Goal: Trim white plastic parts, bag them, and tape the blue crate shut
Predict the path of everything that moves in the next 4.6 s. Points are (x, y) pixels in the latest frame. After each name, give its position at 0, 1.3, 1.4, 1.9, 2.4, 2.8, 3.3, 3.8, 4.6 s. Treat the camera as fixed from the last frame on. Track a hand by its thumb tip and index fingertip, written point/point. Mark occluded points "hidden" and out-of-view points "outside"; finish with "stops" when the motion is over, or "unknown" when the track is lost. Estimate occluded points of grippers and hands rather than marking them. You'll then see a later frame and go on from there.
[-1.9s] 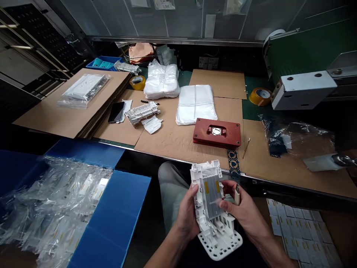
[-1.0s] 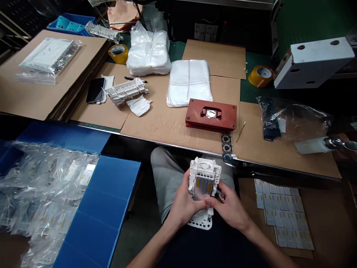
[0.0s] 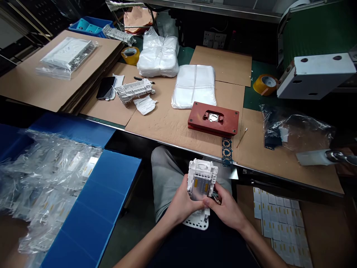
white plastic housing with grey panel: (200, 191) (199, 190) (199, 190) (194, 192) (197, 183) (194, 177) stops
black square gasket: (227, 162) (227, 162) (227, 162) (227, 159) (239, 141) (222, 175) (197, 181) stops
small trimming knife with taped handle: (216, 197) (216, 190) (222, 184) (240, 161) (257, 154) (252, 185) (229, 188) stops
left hand: (211, 203)/(200, 175) (208, 199)/(197, 174) (208, 201)/(197, 175) (200, 176)/(196, 166) (203, 182)/(193, 169) (198, 183)/(189, 180) (197, 181)/(189, 181) stops
right hand: (205, 197)/(202, 182) (206, 189)/(202, 174) (208, 183)/(204, 171) (232, 159)/(226, 154) (249, 145)/(247, 142) (229, 176)/(230, 164) (209, 182)/(214, 164) stops

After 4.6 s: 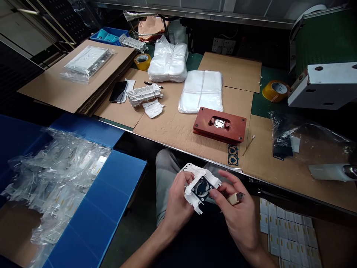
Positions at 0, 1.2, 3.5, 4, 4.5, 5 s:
white plastic housing with grey panel: (200, 186) (227, 158) (221, 112) (236, 115) (190, 154) (117, 215)
black square gasket: (201, 188) (191, 156) hidden hidden hidden hidden
small trimming knife with taped handle: (234, 199) hidden hidden hidden (206, 96) (203, 94)
left hand: (202, 188)/(194, 188) (211, 178)/(203, 152) (200, 111)/(218, 118) (214, 105)/(233, 100) unknown
right hand: (212, 189)/(218, 172) (251, 157)/(256, 143) unknown

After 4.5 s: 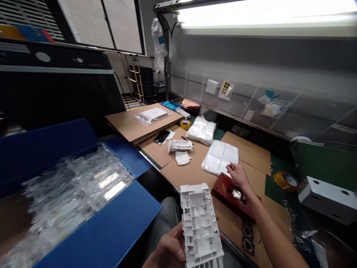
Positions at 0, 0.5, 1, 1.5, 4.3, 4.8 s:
white plastic housing with grey panel: (229, 213) (177, 244) (179, 243) (179, 245) hidden (200, 259)
small trimming knife with taped handle: (231, 166) (228, 162) (225, 159) (230, 158) hidden (250, 261)
right hand: (225, 167)/(227, 171) (210, 170)/(213, 170) (219, 161)/(221, 162) (223, 158)/(224, 158) unknown

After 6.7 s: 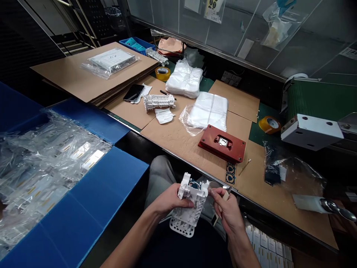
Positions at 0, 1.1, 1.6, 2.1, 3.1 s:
white plastic housing with grey panel: (189, 206) (183, 206) (184, 205) (176, 208) (180, 203)
clear plastic bag: (214, 199) (237, 198) (220, 186) (205, 190) (182, 193)
small trimming knife with taped handle: (224, 198) (230, 197) (217, 213) (199, 221) (201, 205)
left hand: (196, 207)/(197, 197) (188, 209)/(193, 174) (194, 199)/(189, 187) (184, 198)/(182, 191) (170, 184)/(174, 187)
right hand: (211, 191)/(211, 195) (216, 191)/(213, 190) (215, 216)/(203, 213) (199, 220)/(192, 223) (189, 207)/(192, 208)

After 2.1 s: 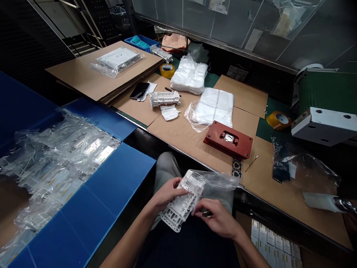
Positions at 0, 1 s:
clear plastic bag: (211, 185) (188, 187)
small trimming knife with taped handle: (206, 214) (208, 198)
left hand: (191, 191)/(189, 185) (177, 179)/(180, 181)
right hand: (205, 213)/(199, 215) (196, 200)/(199, 202)

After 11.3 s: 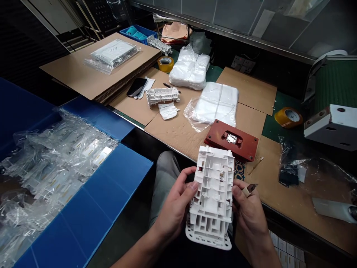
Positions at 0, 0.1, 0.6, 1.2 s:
left hand: (199, 180)/(199, 169) (199, 180)/(199, 169) (207, 192)/(203, 171) (213, 212)/(203, 193)
right hand: (230, 186)/(224, 183) (230, 186)/(224, 183) (227, 187)/(220, 181) (224, 200)/(218, 189)

